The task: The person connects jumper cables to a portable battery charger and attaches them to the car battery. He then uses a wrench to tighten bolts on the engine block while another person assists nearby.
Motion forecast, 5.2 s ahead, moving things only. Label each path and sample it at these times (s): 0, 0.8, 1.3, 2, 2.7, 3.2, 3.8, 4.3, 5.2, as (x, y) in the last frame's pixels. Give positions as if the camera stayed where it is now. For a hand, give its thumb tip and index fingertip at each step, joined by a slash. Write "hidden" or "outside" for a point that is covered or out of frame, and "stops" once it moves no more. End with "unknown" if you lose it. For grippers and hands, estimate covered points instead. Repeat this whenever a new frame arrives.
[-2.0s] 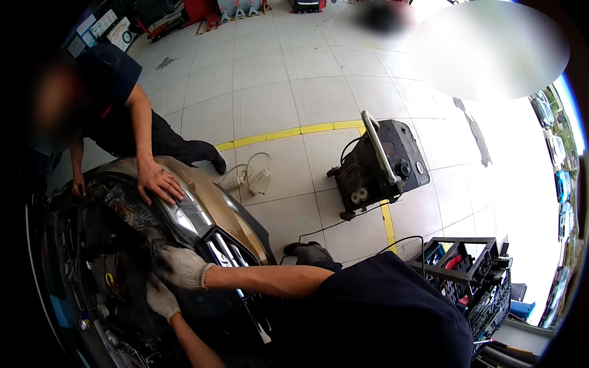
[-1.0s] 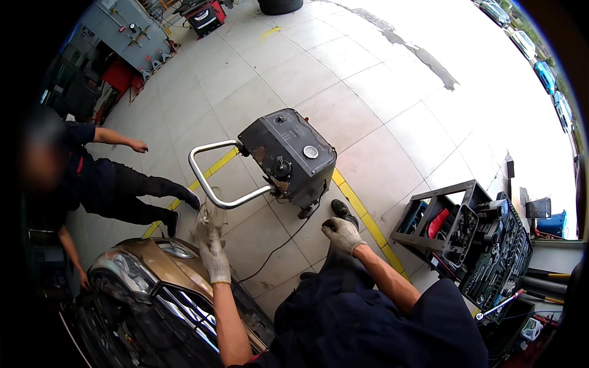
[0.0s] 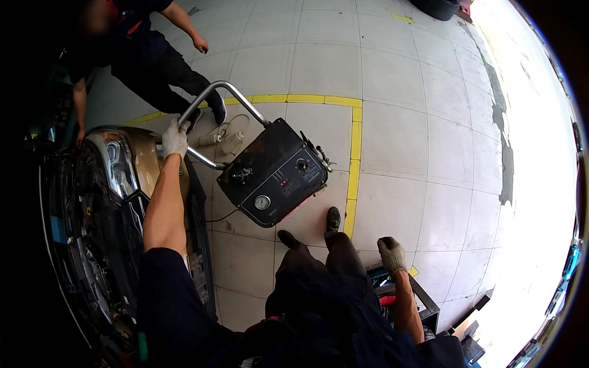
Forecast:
black and red wheeled service machine with metal handle: (273, 174) (280, 173) (286, 167) stops
blue spray can with red straw: (72, 235) (72, 235) (72, 235) (72, 235) (72, 235) (72, 235) (74, 231) (73, 233) (112, 320)
left hand: (193, 118)/(186, 116) (187, 128)/(183, 125) (221, 163)/(214, 159) (267, 309)/(272, 309) (147, 286)/(146, 284) (143, 305)/(137, 311) (144, 311)/(142, 313) (143, 314)/(140, 316) (155, 318)/(154, 322)
right hand: (381, 240)/(382, 241) (373, 232)/(376, 231) (371, 238)/(374, 234) (330, 236)/(335, 228) (217, 251)/(213, 236) (86, 242)/(73, 236) (77, 229)/(70, 228) (76, 233)/(67, 226) (102, 309)/(97, 306)

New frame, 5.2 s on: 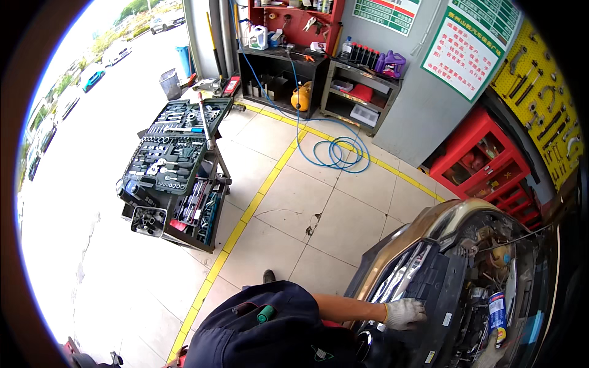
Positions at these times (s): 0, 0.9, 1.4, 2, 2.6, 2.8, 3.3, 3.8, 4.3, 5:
blue spray can with red straw: (498, 313) (229, 170) hidden hidden hidden hidden hidden hidden hidden hidden
left hand: (413, 326)/(422, 317) (214, 345)/(222, 351) (287, 295)/(298, 299) (310, 286)/(318, 286) (290, 321)/(295, 318) (288, 328)/(294, 326) (233, 338)/(240, 338) (203, 347)/(210, 348) (196, 345)/(203, 347) (198, 358)/(205, 361)
right hand: (495, 338)/(502, 339) (232, 163)/(238, 166) (226, 159)/(230, 162) (251, 184)/(255, 184) (163, 215)/(163, 215) (152, 221)/(152, 219) (160, 224)/(161, 220) (158, 228)/(159, 227) (163, 163)/(167, 161) (176, 130)/(181, 127)

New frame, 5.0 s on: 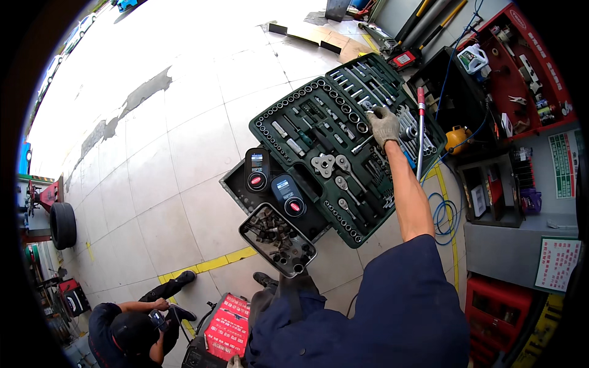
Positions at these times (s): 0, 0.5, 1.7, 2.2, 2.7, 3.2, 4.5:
small ratchet wrench: (350, 213) (350, 213) (350, 213) (350, 213) (350, 213) (349, 215) (330, 67)
small chrome socket: (371, 112) (388, 157) (361, 116) hidden hidden hidden hidden
small dark bolt: hidden hidden hidden (255, 235) (245, 235) (281, 315) hidden
left hand: (233, 354)/(234, 353) (226, 353)/(230, 355) (223, 344)/(223, 343) (270, 245)/(269, 242) (253, 247)/(252, 244) (282, 320)/(266, 311) (342, 343)/(333, 342)
right hand: (369, 114)/(373, 111) (388, 159)/(391, 153) (358, 118)/(361, 110) (430, 201)/(432, 192) (442, 164)/(442, 156) (360, 233)/(366, 227) (336, 72)/(335, 64)

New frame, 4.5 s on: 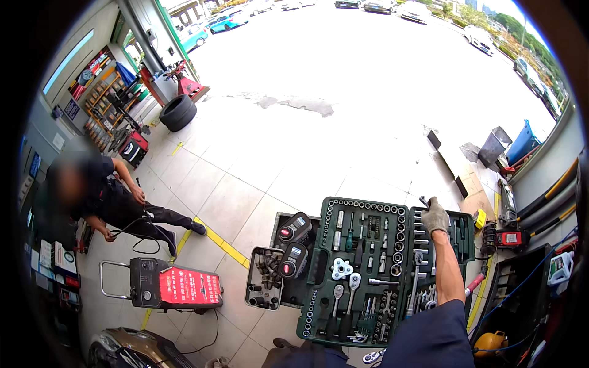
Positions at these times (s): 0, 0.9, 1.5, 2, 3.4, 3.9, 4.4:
small ratchet wrench: (425, 202) (419, 211) hidden hidden outside stops
left hand: (218, 361)/(218, 356) (223, 358)/(225, 356) (229, 363)/(231, 360) outside/(224, 366) unknown
right hand: (427, 210)/(432, 203) (424, 216)/(426, 209) (435, 198)/(438, 196) (385, 199)/(389, 190) outside stops

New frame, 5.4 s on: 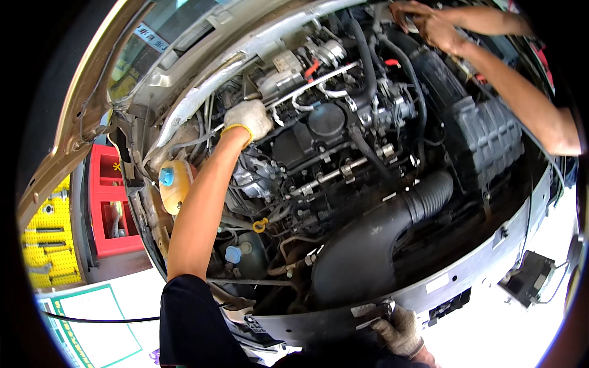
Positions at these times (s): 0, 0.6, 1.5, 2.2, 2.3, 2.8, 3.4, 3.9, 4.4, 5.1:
small ratchet wrench: (390, 310) (387, 312) (383, 303) (388, 302) (386, 302) (342, 160) (262, 118) (264, 113) (281, 117) (287, 113)
left hand: (267, 119)/(258, 116) (265, 119)/(260, 119) (267, 121)/(261, 120) (270, 121)/(266, 120) (270, 122)/(266, 120) (241, 150)/(239, 143) (274, 138)/(273, 135) (277, 131)/(264, 125) (275, 122)/(275, 116) (273, 118)/(275, 106)
right hand: (370, 321)/(366, 312) (375, 330)/(369, 305) (368, 317)/(367, 308) (372, 315)/(372, 306) (372, 315)/(371, 307) (333, 187)/(342, 175) (273, 118)/(276, 112) (265, 116)/(270, 102) (262, 113)/(277, 124) (288, 122)/(291, 113)

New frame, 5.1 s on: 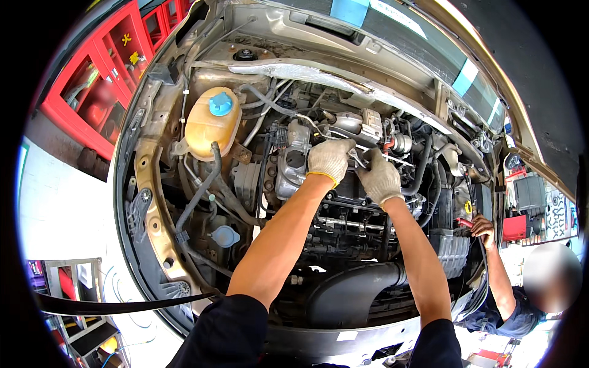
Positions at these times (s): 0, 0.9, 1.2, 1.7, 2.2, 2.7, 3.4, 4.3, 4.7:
small ratchet wrench: (358, 158) (354, 159) (348, 165) (358, 157) (363, 149) (343, 161) (358, 155) (354, 159) (362, 153)
left hand: (345, 152)/(351, 144) (345, 153)/(353, 145) (341, 152)/(350, 144) (344, 154)/(352, 144) (347, 153)/(355, 144) (334, 155)/(339, 147) (341, 156)/(347, 146) (340, 156)/(349, 147) (344, 155)/(353, 146)
right hand: (357, 166)/(360, 160) (367, 179)/(368, 172) (356, 180)/(361, 175) (365, 173)/(367, 169) (369, 166)/(369, 160) (341, 177)/(346, 174) (355, 171)/(360, 166) (352, 178)/(363, 171) (364, 173)/(372, 165)

